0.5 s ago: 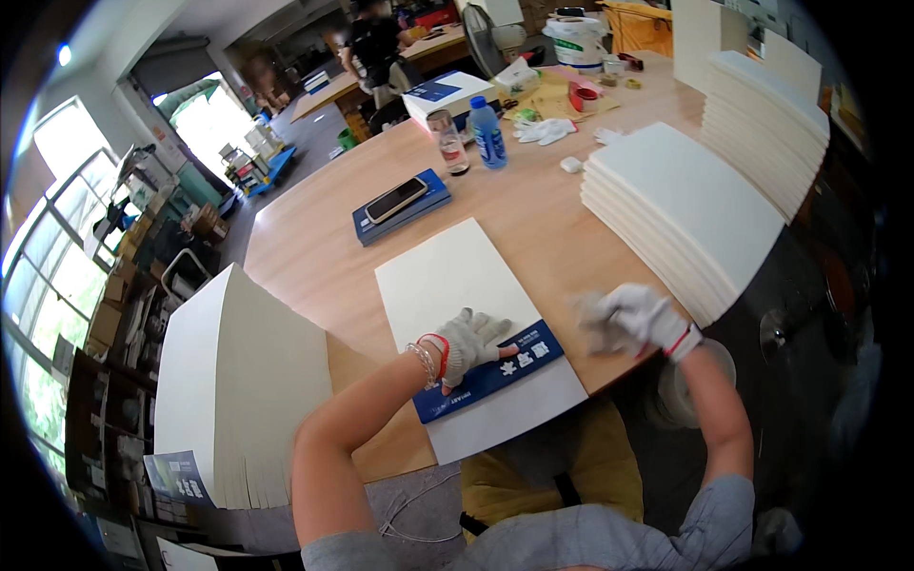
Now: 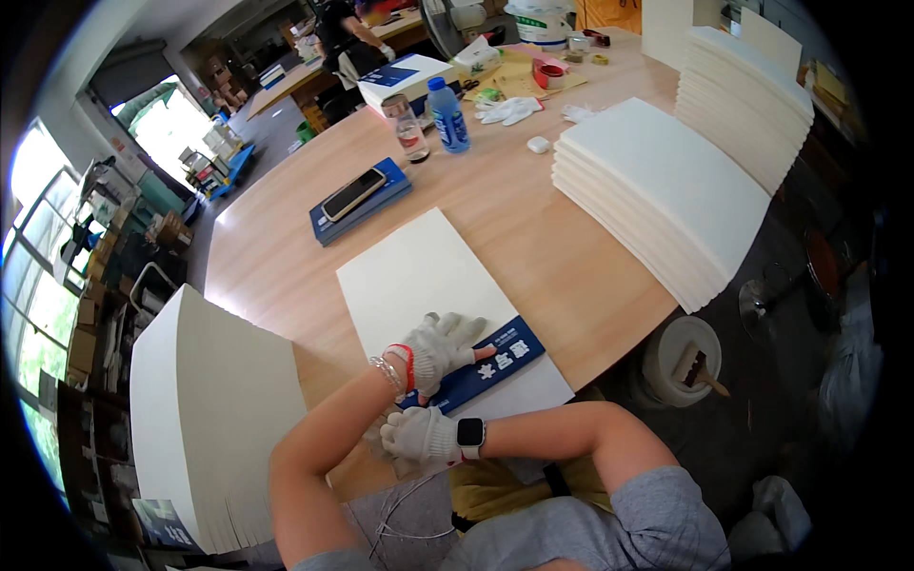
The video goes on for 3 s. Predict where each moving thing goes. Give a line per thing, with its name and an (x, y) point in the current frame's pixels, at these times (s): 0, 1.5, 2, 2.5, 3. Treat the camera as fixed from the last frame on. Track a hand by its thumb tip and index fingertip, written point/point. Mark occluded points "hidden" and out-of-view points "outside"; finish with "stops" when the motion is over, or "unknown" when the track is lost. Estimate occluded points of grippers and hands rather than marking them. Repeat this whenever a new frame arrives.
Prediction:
white sketch pad with blue band: (426, 297) (416, 278) (196, 371) (142, 441) (144, 429)
loose work glove with red cuff: (380, 443) (620, 299) stops
left hand: (422, 392)/(492, 351) (430, 372)/(449, 355) (278, 491)/(235, 465) (159, 501)/(151, 514) (185, 536)/(159, 537)
right hand: (400, 443)/(398, 438) (471, 228)/(465, 220) (324, 272)/(309, 259) (165, 386)/(201, 367) (357, 395)/(361, 391)

